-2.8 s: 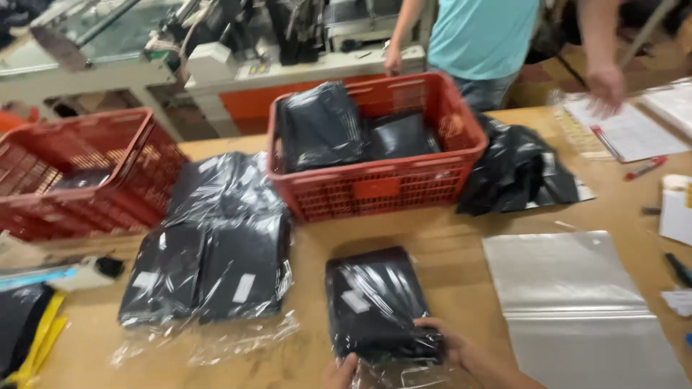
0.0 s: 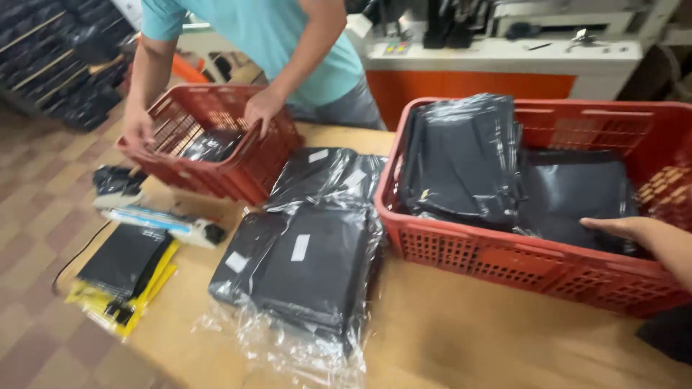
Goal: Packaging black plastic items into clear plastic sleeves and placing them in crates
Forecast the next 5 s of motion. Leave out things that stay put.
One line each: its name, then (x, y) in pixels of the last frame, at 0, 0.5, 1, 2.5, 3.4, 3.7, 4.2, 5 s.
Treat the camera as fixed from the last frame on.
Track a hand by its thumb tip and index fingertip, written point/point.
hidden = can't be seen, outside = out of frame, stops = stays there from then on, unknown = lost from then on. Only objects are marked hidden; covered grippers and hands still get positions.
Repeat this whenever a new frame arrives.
glossy stack of folded black bags: (573, 200) (576, 197) (579, 194) (659, 276) (491, 386) outside (495, 386) outside

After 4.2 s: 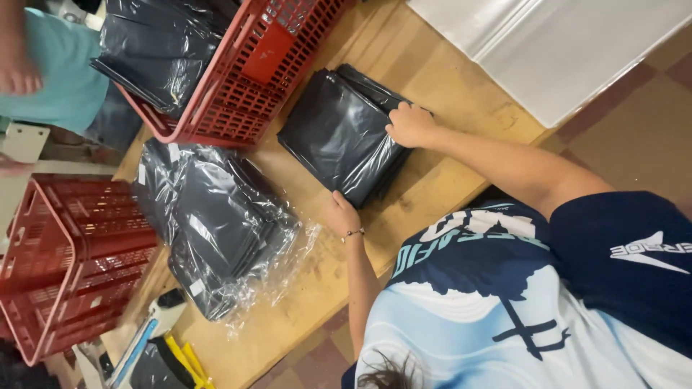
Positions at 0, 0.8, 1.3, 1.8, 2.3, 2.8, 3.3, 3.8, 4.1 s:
glossy stack of folded black bags: (344, 135) (352, 133) (355, 135) (356, 125) (379, 77) (381, 68) (386, 60) (378, 70) (353, 80)
flat stack of folded black bags: hidden hidden hidden (357, 206) (356, 187) (365, 176) stops
left hand: (334, 194)/(340, 198) (356, 182)/(361, 186) (332, 163)/(323, 168) (343, 235)/(322, 240) (340, 218)/(322, 221) (401, 141)/(383, 130) (379, 128)/(383, 133) (355, 98)/(352, 110) (328, 120)/(326, 115)
right hand: (385, 129)/(395, 125) (383, 119)/(394, 111) (379, 106)/(386, 107) (363, 124)/(382, 109) (411, 57)/(431, 47) (408, 55)/(431, 65) (422, 49)/(422, 42) (406, 55)/(418, 49) (400, 61)/(394, 27)

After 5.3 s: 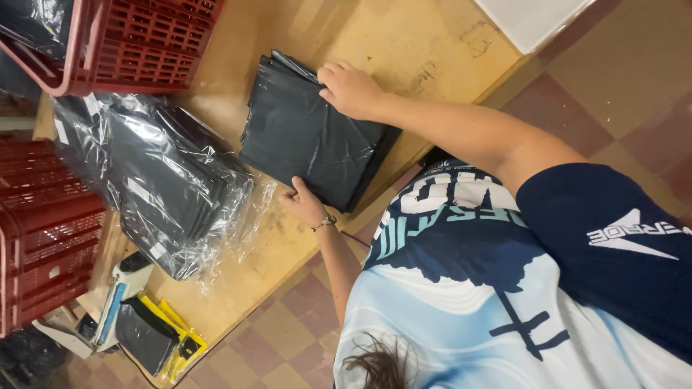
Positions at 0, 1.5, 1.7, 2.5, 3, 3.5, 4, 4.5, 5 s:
creased stack of folded black bags: (32, 24) outside outside outside outside outside (250, 366) (290, 151) (301, 143)
left hand: (293, 180)/(297, 196) (274, 197)/(269, 192) (271, 195)/(267, 190) (298, 210)/(295, 207) (222, 317)/(207, 321) outside (286, 359)/(271, 374) (263, 187)/(270, 183) (302, 196)/(305, 196)
right hand: (321, 93)/(327, 90) outside outside outside outside outside (258, 349)/(208, 346) (303, 115)/(301, 90) (324, 103)/(319, 84)

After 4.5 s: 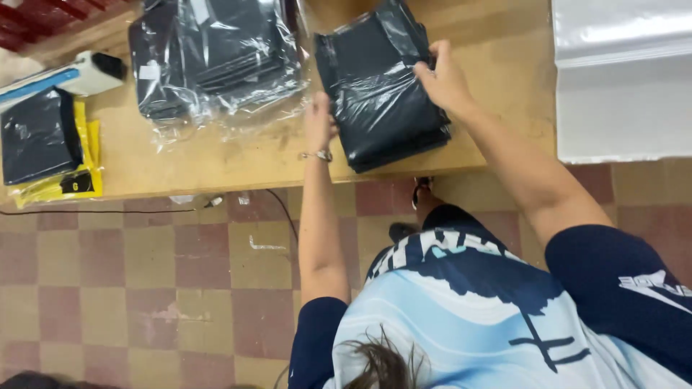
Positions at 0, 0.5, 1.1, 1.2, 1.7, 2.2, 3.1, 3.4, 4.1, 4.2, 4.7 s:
creased stack of folded black bags: (378, 89) (384, 94) (384, 85) (383, 85) (393, 97) (396, 101) (402, 99) (403, 98) (400, 100) stops
left hand: (327, 98)/(326, 104) (341, 135)/(339, 139) (397, 136)/(383, 110) (398, 135)/(380, 109) (360, 164)/(351, 161) (365, 174)/(358, 169) (396, 162)/(395, 143) (392, 167)/(393, 142) (372, 180)/(363, 155) (383, 170)/(373, 148) (379, 89)/(351, 68)
right hand: (413, 72)/(426, 56) (426, 81)/(431, 68) (397, 132)/(389, 106) (404, 128)/(394, 102) (442, 140)/(450, 122) (445, 137)/(450, 125) (454, 147)/(456, 127) (453, 147)/(458, 129) (475, 126)/(475, 117) (487, 109)/(489, 103) (422, 102)/(416, 76)

